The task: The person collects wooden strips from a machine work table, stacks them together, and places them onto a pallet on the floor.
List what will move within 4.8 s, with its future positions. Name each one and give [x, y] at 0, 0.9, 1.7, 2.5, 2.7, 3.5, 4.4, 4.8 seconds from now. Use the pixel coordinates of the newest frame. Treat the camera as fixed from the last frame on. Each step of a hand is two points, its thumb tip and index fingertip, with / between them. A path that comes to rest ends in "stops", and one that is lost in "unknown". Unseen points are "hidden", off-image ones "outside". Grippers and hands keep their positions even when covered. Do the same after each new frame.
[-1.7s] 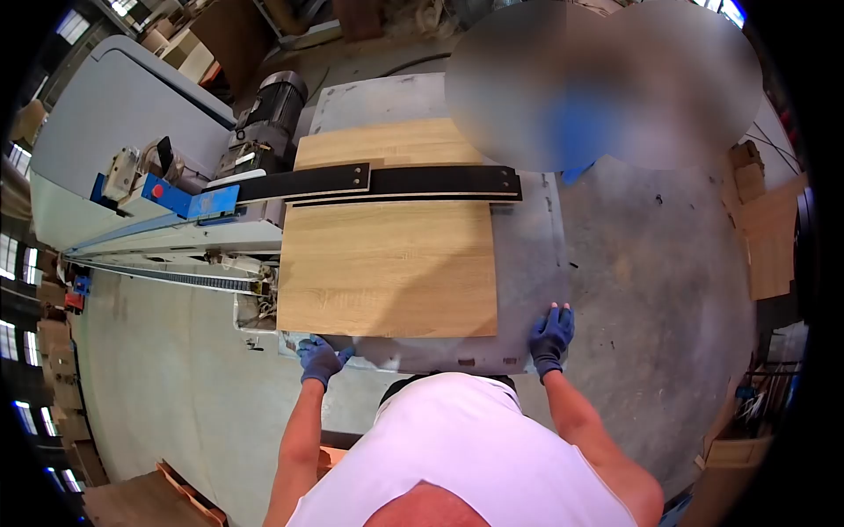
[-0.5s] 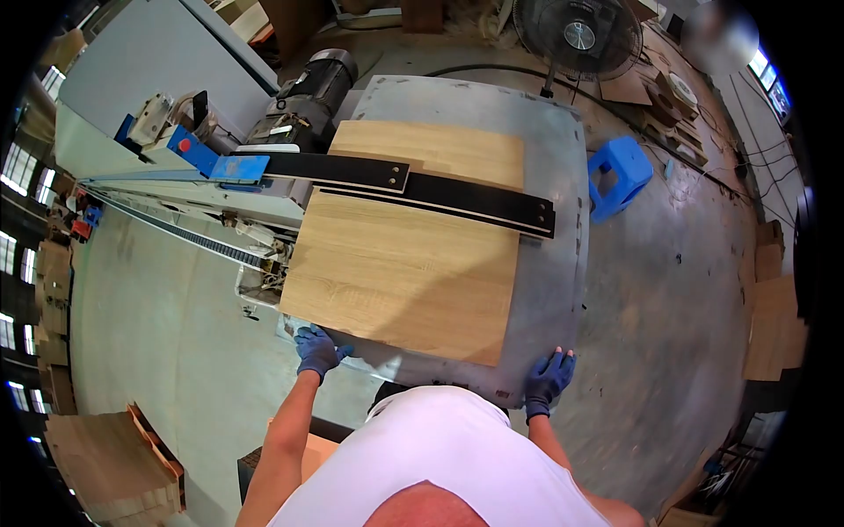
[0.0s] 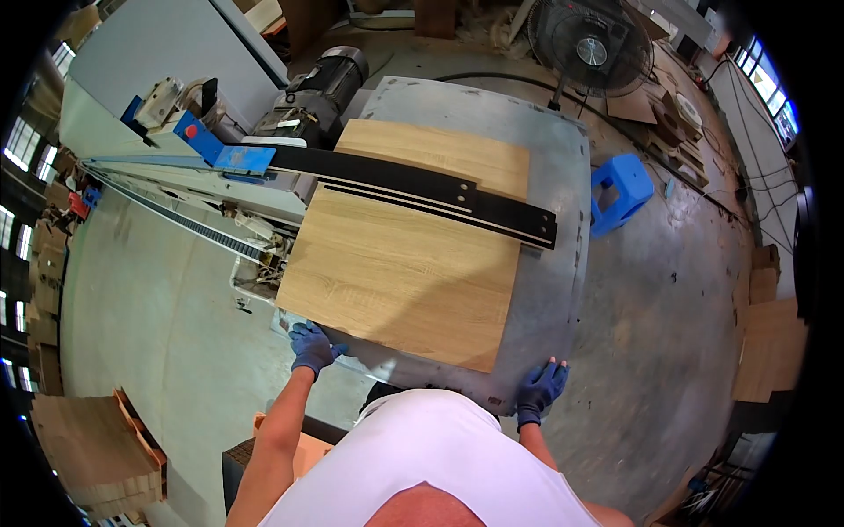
stack of black wooden strips: [444, 212] [444, 212] [444, 212] [410, 186] [411, 183] [384, 185] [380, 278] [369, 308]
left hand: [344, 348]/[307, 321] [344, 347]/[306, 322] [341, 347]/[302, 323] [338, 346]/[303, 324] [338, 345]/[303, 324] [339, 344]/[301, 322] [324, 334]/[300, 321] [294, 317]/[285, 310]
right hand: [540, 369]/[555, 359] [540, 369]/[555, 359] [383, 195]/[389, 167] [526, 234]/[527, 202] [522, 234]/[523, 204] [396, 180]/[408, 176] [390, 276]/[398, 253] [385, 313]/[388, 289]

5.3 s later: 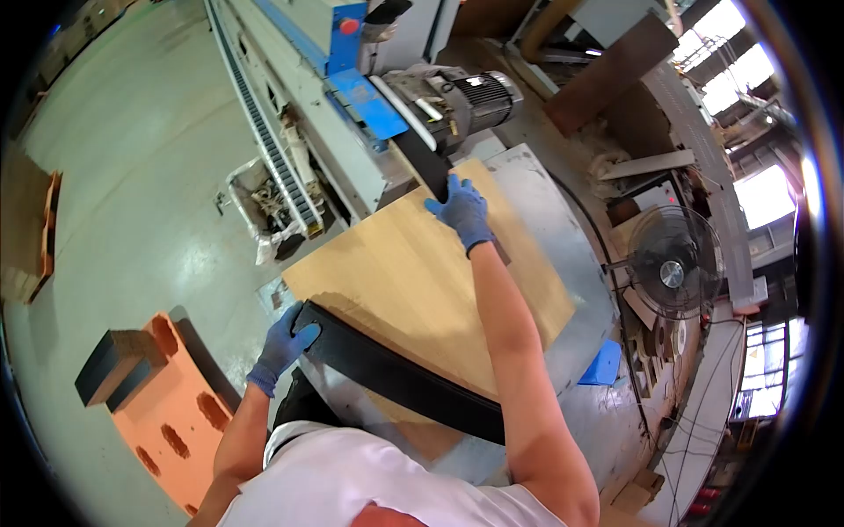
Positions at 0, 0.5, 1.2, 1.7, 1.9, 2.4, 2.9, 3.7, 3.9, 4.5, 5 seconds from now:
stack of black wooden strips: [402, 379] [398, 382] [418, 391] [419, 384] [420, 385] [407, 403] [407, 409] [414, 336] [410, 329] [402, 336] [368, 390]
single black wooden strip: [438, 182] [429, 310] hidden hidden hidden hidden hidden hidden hidden hidden hidden
left hand: [315, 328]/[300, 303] [300, 310]/[304, 299] [304, 294]/[314, 304] [319, 286]/[318, 305] [313, 293]/[316, 308] [273, 340]/[284, 346] [264, 338]/[273, 343] [345, 260]/[353, 247] [335, 253]/[351, 244] [339, 261]/[353, 251] [278, 323]/[291, 316]
right hand: [430, 202]/[454, 171] [478, 372]/[499, 339] [538, 404]/[550, 394] [540, 409]/[524, 412] [539, 408]/[520, 408] [531, 402]/[517, 401] [526, 401]/[513, 401] [542, 406]/[540, 390] [544, 403]/[541, 385] [529, 404]/[533, 391] [519, 429]/[524, 418]

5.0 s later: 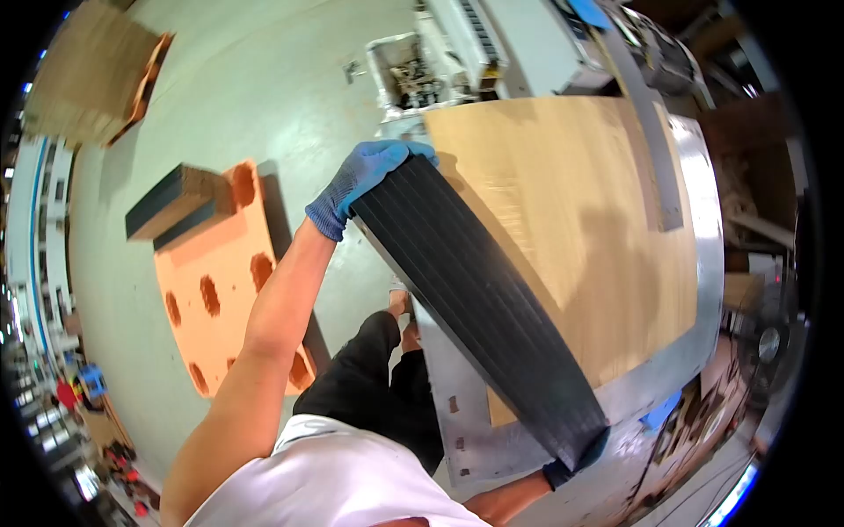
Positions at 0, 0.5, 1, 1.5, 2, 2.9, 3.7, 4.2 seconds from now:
stack of black wooden strips: [481, 303] [192, 351] [128, 276] [129, 221] [146, 227] [202, 238] [166, 233] [168, 234]
left hand: [410, 149]/[429, 153] [165, 294]/[178, 291] [117, 295]/[123, 289] [120, 260]/[125, 258] [134, 245]/[139, 247] [138, 257]/[143, 254] [153, 249]/[157, 244] [152, 248]/[157, 244]
right hand: [594, 432]/[604, 422] [468, 369]/[470, 349] [269, 201]/[268, 200] [218, 155]/[220, 161] [212, 185]/[213, 190] [217, 199]/[222, 205] [211, 197]/[217, 205] [216, 190]/[223, 196]

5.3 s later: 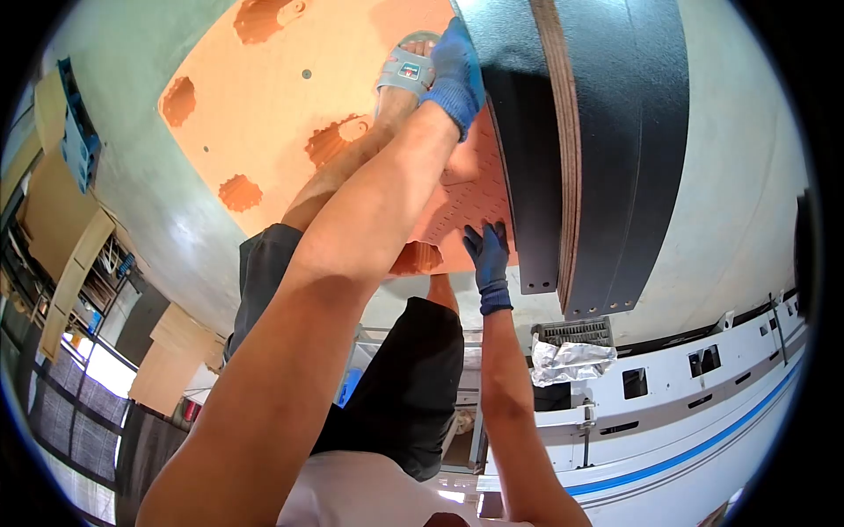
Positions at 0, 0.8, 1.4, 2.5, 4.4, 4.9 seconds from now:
stack of black wooden strips: [525, 138] [527, 136] [525, 142] [525, 179] stops
left hand: [463, 16]/[479, 17] [455, 19]/[460, 39] [454, 23]/[465, 39] [466, 71]/[472, 77] [448, 379]/[458, 351] [517, 229]/[522, 214]
right hand: [489, 224]/[494, 215] [495, 188]/[490, 183] [494, 198]/[484, 194] [455, 236]/[447, 238] [557, 420]/[553, 413] [638, 224]/[623, 213]

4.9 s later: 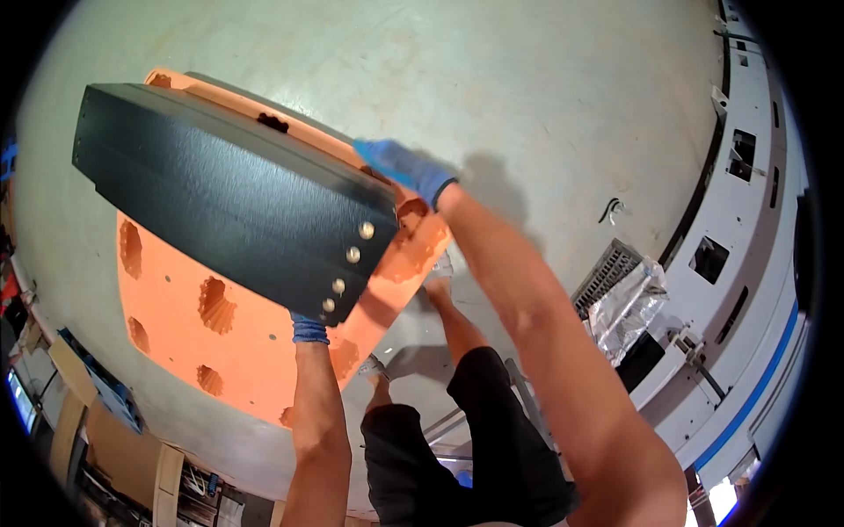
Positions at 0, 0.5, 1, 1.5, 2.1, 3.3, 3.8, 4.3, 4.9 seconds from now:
left hand: [294, 276]/[305, 258] [295, 284]/[308, 271] [300, 286]/[310, 273] [302, 281]/[310, 266] [349, 432]/[359, 432] unknown
right hand: [356, 148]/[360, 157] [339, 157]/[343, 172] [339, 152]/[343, 168] [363, 166]/[365, 183] [494, 411]/[503, 409] outside outside outside outside

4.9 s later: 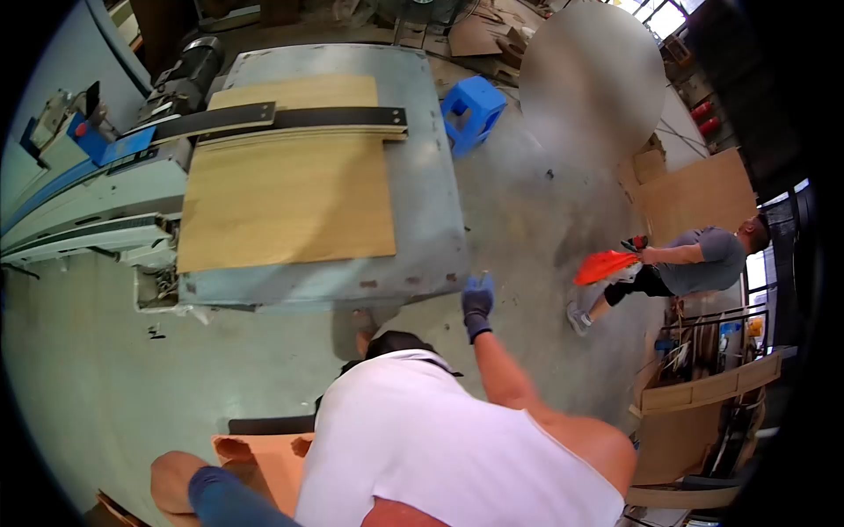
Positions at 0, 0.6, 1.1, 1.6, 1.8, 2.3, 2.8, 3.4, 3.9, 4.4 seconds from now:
right hand: [474, 277]/[487, 270] [450, 237]/[466, 229] [451, 235]/[467, 227] [448, 231]/[462, 223] [448, 230]/[462, 223] [450, 237]/[466, 228] stops

